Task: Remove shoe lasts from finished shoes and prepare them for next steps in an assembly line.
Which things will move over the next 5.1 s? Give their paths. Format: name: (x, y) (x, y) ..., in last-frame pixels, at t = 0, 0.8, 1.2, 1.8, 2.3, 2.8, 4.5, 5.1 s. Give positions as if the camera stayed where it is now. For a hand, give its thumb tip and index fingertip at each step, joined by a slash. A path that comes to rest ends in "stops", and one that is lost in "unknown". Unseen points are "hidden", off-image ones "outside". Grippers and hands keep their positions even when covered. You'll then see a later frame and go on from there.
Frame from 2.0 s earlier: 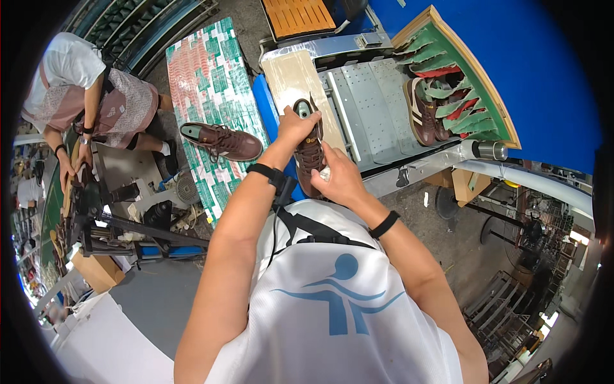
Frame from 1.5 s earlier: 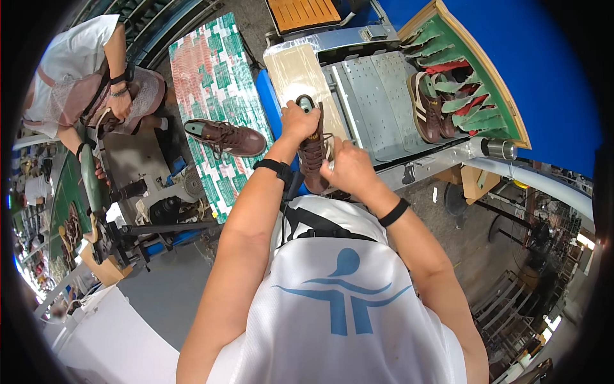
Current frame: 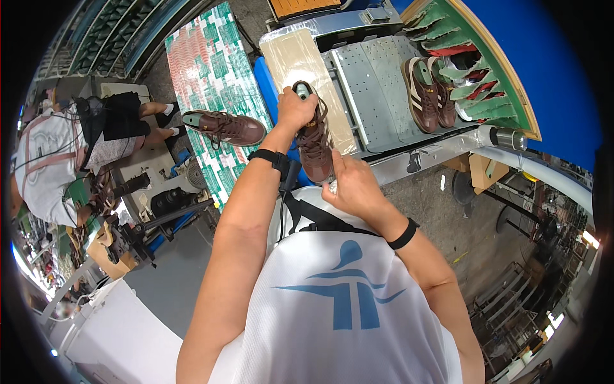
brown leather sneaker: (313, 136) (309, 131) (304, 139) (234, 167) (253, 155) stops
brown leather sneaker: (421, 95) (421, 95) (421, 95) (421, 95) (444, 84) (471, 83) (299, 135) (307, 135)
small silver hand tool: (333, 185) (316, 172) (333, 178) (366, 186) (395, 192) (394, 195) (336, 158) (335, 158)
left hand: (314, 96)/(289, 92) (316, 95)/(290, 91) (310, 97)/(291, 92) (202, 149)/(191, 158) (425, 106)/(394, 92) (358, 92)/(356, 93) (320, 95)/(296, 92) (316, 96)/(291, 90)
right hand: (327, 183)/(337, 150) (305, 175)/(313, 144) (324, 180)/(328, 149) (356, 187)/(364, 164) (388, 191)/(399, 171) (387, 195)/(396, 173) (323, 159)/(328, 128) (327, 159)/(341, 139)

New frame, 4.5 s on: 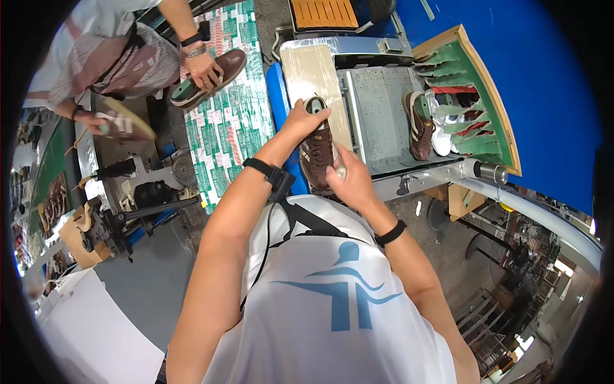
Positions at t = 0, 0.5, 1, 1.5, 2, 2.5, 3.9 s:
brown leather sneaker: (319, 146) (319, 147) (319, 149) (319, 149) (319, 144) (322, 139) (224, 126)
small silver hand tool: (341, 173) (337, 173) (344, 190) (335, 192) (317, 187) (310, 184) (358, 206)
left hand: (329, 111)/(305, 104) (324, 112)/(300, 101) (325, 111)/(300, 100) (325, 111)/(300, 100) (327, 111)/(301, 101) (326, 112)/(302, 101) (259, 104)/(239, 93)
right hand: (328, 172)/(336, 144) (330, 173)/(345, 156) (339, 186)/(354, 161) (329, 188)/(343, 159) (314, 183)/(323, 151) (307, 183)/(317, 153) (352, 205)/(364, 188)

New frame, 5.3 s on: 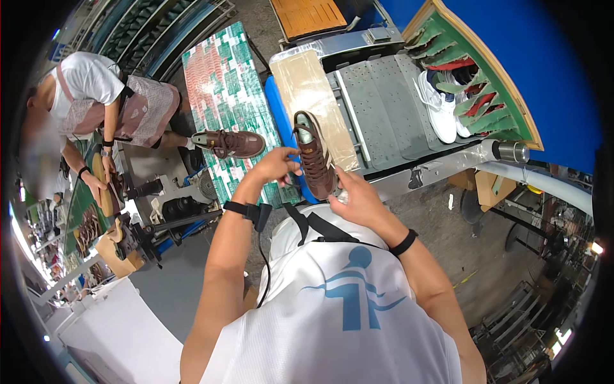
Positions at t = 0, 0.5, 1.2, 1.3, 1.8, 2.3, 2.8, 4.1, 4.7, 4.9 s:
brown leather sneaker: (314, 156) (314, 147) (316, 159) (315, 158) (318, 159) (318, 158) (317, 157) (286, 140) (229, 144) (229, 144)
white sneaker with navy collar: (437, 108) (437, 108) (437, 108) (437, 108) (437, 108) (437, 108) (437, 108) (437, 108) (437, 108) (419, 108)
small silver hand tool: (342, 197) (314, 187) (332, 190) (327, 192) (341, 196) (333, 187) (324, 198) (364, 189) (366, 205) (388, 206)
left hand: (299, 168)/(293, 153) (316, 134)/(307, 132) (320, 126)/(299, 128) (321, 127)/(302, 130) (323, 128)/(300, 124) (323, 130)/(305, 126) (320, 134)/(303, 128) (274, 124)/(268, 119) (353, 133)/(348, 124) (423, 127)/(398, 110)
right hand: (332, 199)/(340, 167) (306, 190)/(312, 162) (323, 190)/(331, 159) (322, 192)/(330, 161) (332, 192)/(345, 167) (324, 186)/(332, 159) (317, 199)/(323, 166) (356, 192)/(360, 166) (358, 206)/(372, 183) (381, 206)/(394, 185)

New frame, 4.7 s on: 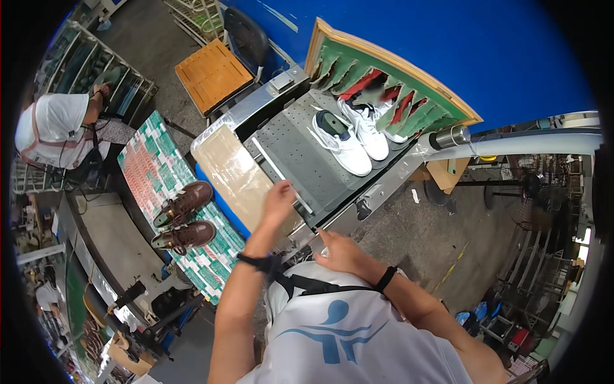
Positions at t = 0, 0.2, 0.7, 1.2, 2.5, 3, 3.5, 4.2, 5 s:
white sneaker with navy collar: (342, 143) (345, 138) (330, 144) (258, 225) (244, 231) (253, 231) stops
small silver hand tool: (324, 252) (346, 245) (359, 245) (310, 251) (263, 260) (246, 287) (283, 244) (297, 233) (319, 222)
left hand: (290, 189)/(283, 180) (355, 154)/(326, 146) (308, 148)/(308, 148) (268, 229)/(251, 216) (245, 196)/(234, 195) (253, 201)/(233, 194) stops
right hand: (317, 257)/(323, 229) (339, 247)/(345, 222) (353, 246)/(357, 221) (303, 256)/(300, 227) (261, 258)/(253, 228) (246, 289)/(238, 265) (274, 249)/(270, 217) (289, 234)/(293, 212) (310, 220)/(319, 193)

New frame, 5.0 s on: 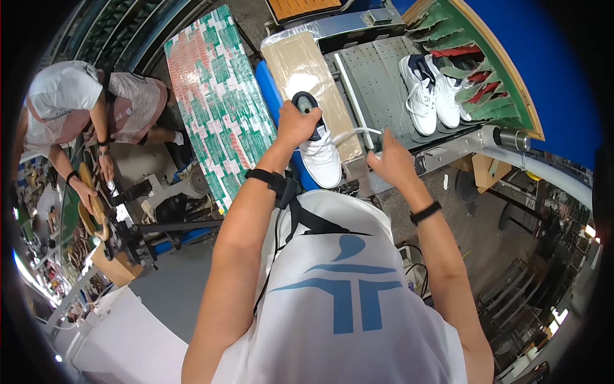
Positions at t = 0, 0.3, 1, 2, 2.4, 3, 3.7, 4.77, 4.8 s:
white sneaker with navy collar: (316, 142) (316, 140) (315, 140) (316, 138) (315, 140) (315, 139) (272, 147) (231, 121) (231, 121)
small silver hand tool: (376, 156) (347, 154) (334, 173) (324, 187) (323, 196) (318, 189) (361, 189) (389, 188) (389, 188)
left hand: (316, 107)/(290, 104) (317, 106)/(291, 104) (317, 105)/(289, 103) (321, 106)/(289, 102) (320, 107)/(289, 102) (320, 106)/(289, 101) (252, 129)/(247, 124) (418, 147)/(416, 99) (443, 168)/(450, 114)
right hand: (369, 150)/(384, 128) (339, 157)/(342, 129) (329, 172)/(341, 141) (317, 185)/(319, 148) (315, 199)/(312, 163) (314, 186)/(315, 151) (352, 187)/(361, 158) (382, 189)/(389, 166) (382, 189)/(389, 164)

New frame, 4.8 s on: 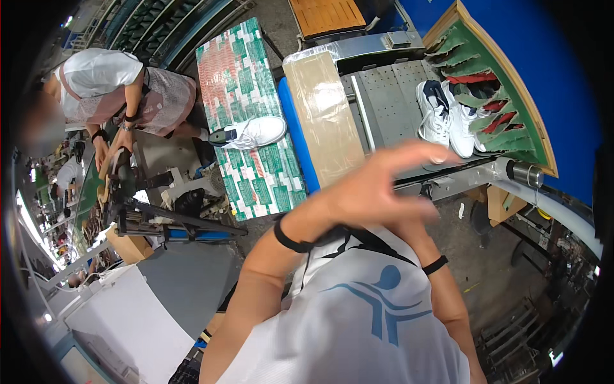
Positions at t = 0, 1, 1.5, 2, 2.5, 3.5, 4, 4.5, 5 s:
white sneaker with navy collar: (434, 118) (434, 118) (428, 123) (395, 122) (244, 102) (237, 97) stops
white sneaker with navy collar: (460, 124) (460, 124) (460, 124) (460, 124) (460, 124) (454, 119) (404, 134) (325, 160) (319, 174)
small silver hand tool: (391, 216) (391, 215) (397, 223) (399, 217) (405, 208) (407, 214) (410, 219) (359, 209) (347, 215)
right hand: (383, 216)/(394, 193) (380, 216)/(394, 195) (391, 223)/(404, 200) (396, 219)/(407, 200) (398, 211)/(407, 190) (402, 214)/(414, 195) (401, 219)/(412, 202) (350, 211)/(358, 181) (335, 217)/(345, 186)

